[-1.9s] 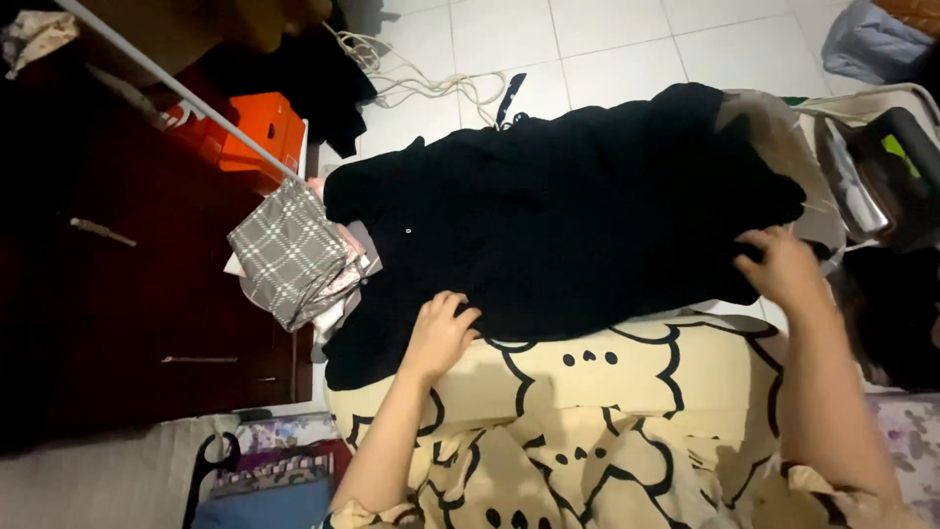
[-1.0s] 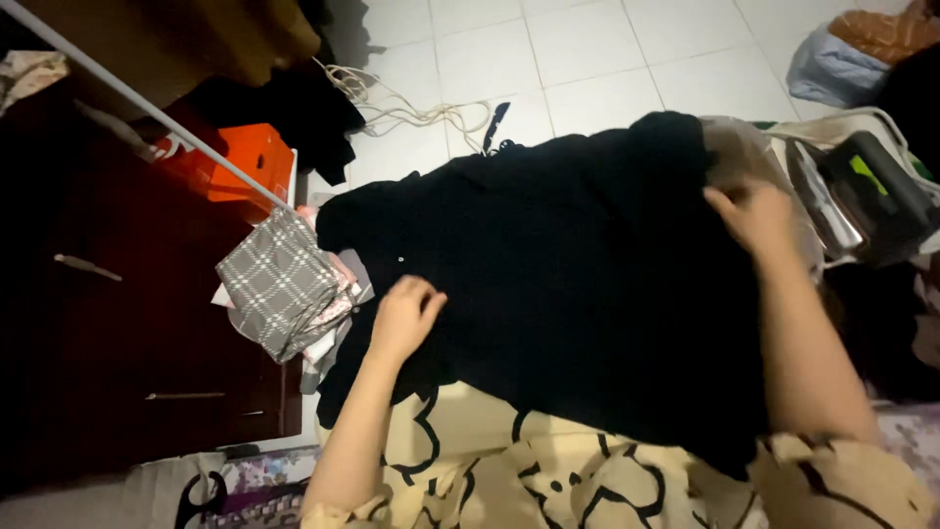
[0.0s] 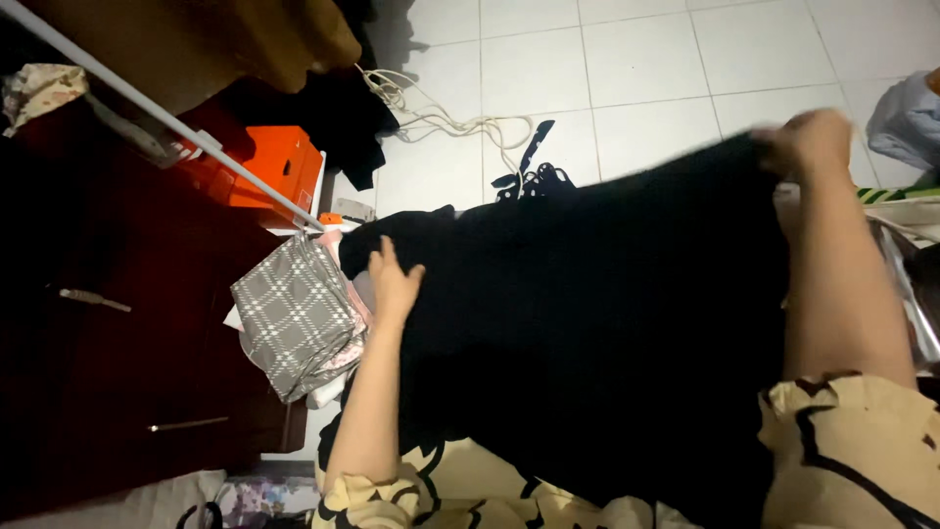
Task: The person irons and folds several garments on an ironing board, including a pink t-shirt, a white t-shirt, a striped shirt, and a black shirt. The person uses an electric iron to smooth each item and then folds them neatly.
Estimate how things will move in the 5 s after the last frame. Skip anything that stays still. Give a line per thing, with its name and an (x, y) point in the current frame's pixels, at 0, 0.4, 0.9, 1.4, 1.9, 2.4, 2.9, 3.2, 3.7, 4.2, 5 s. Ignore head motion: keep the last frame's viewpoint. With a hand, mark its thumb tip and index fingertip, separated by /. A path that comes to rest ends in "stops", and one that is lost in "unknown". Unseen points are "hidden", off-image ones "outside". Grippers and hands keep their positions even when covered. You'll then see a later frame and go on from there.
black shirt with floral embellishment: (580, 331) (566, 334) (585, 309) (586, 335) (575, 272) (564, 301) (578, 308) (603, 290) (587, 305) (601, 309) (631, 305)
left hand: (419, 268)/(382, 236) (402, 322)/(376, 290) (356, 385)/(348, 376) (327, 421)/(312, 390) (337, 297)/(354, 286) (407, 269)/(374, 223) (416, 273)/(412, 244) (406, 269)/(405, 241) (397, 262)/(398, 246) (384, 318)/(385, 304) (375, 285)/(362, 272)
right hand: (747, 155)/(772, 148) (712, 277)/(760, 238) (828, 410)/(847, 410) (807, 497)/(821, 479) (835, 198)/(814, 193) (708, 175)/(753, 177) (717, 180)/(729, 173) (790, 185)/(797, 129) (805, 330)/(790, 303) (778, 292)/(818, 311) (818, 283)/(853, 264)

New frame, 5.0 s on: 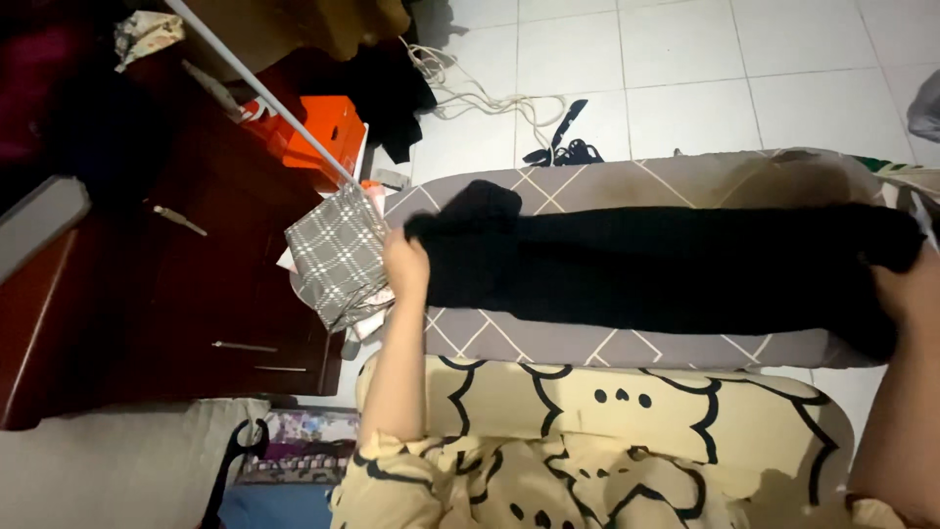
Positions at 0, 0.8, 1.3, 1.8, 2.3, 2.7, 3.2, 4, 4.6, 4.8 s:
black shirt with floral embellishment: (654, 269) (658, 262) (662, 256) (596, 247) (598, 263) (523, 276) (522, 262) (405, 343) (284, 519) outside
left hand: (411, 238)/(401, 226) (567, 253)/(576, 235) (600, 292)/(594, 259) (598, 260)/(572, 207) (631, 292)/(628, 267) (493, 249)/(472, 211) (506, 264)/(495, 248) (395, 327)/(423, 320) outside/(293, 514) outside
right hand: (848, 258)/(887, 242) (869, 264)/(902, 267) (858, 278)/(914, 251) (627, 275)/(646, 249) (716, 266)/(739, 253) (529, 286)/(542, 251) (553, 261)/(558, 235) (498, 359)/(478, 348) (383, 430)/(338, 381) (331, 490)/(277, 447)

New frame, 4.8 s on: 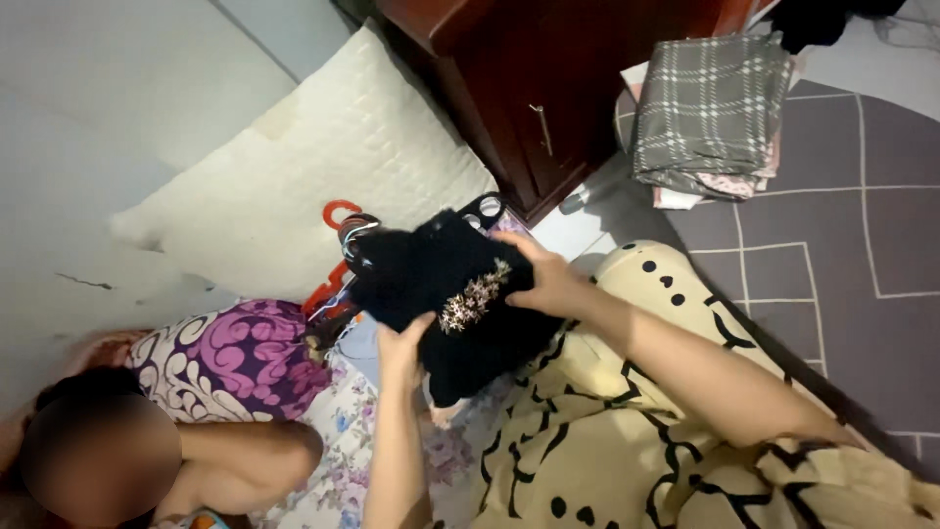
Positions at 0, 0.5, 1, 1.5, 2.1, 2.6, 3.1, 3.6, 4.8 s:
black shirt with floral embellishment: (452, 301) (402, 330) (403, 355) (415, 337) (412, 306) stops
left hand: (427, 320)/(411, 294) (364, 356)/(293, 325) (361, 378)/(330, 348) (454, 325)/(421, 289) (453, 318)/(413, 282) (743, 181)/(738, 131) (741, 190)/(726, 128) (804, 75)/(803, 70) (725, 99)/(729, 89)
right hand: (515, 300)/(500, 235) (465, 303)/(445, 255) (452, 332)/(430, 293) (477, 312)/(463, 279) (551, 281)/(549, 239) (932, 213)/outside (920, 235)/outside (934, 235)/outside (888, 209)/(884, 191)

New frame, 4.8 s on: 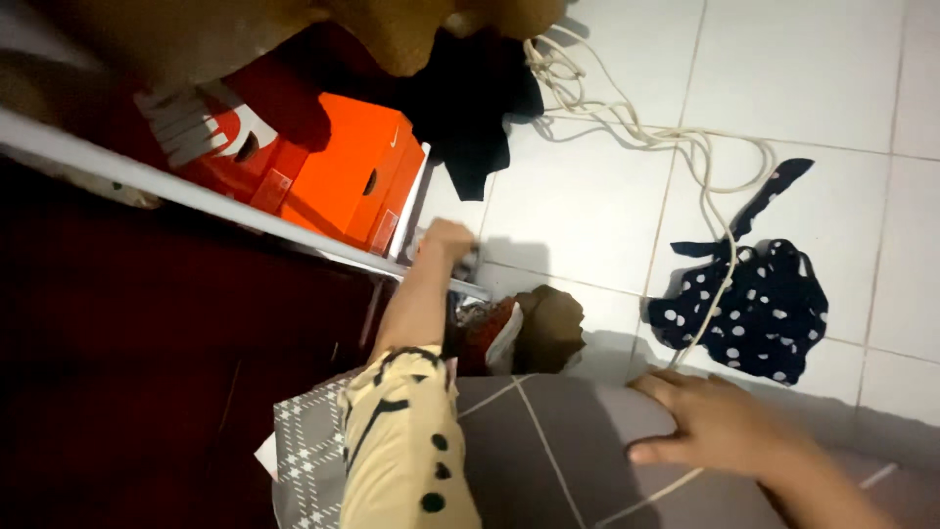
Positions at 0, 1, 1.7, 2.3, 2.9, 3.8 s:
bundle of small assorted clothes: (521, 332) (537, 336) (524, 298) outside (454, 502) outside
navy and white striped garment: hidden hidden (516, 318) (370, 484) (374, 453) outside
left hand: (466, 246)/(465, 230) (530, 363)/(532, 340) (484, 320)/(472, 256) (350, 527)/(371, 490) (312, 471)/(336, 444) outside
right hand: (634, 459)/(630, 380) (628, 458)/(634, 389) (598, 429)/(624, 373) outside/(523, 528) outside/(535, 512) unknown

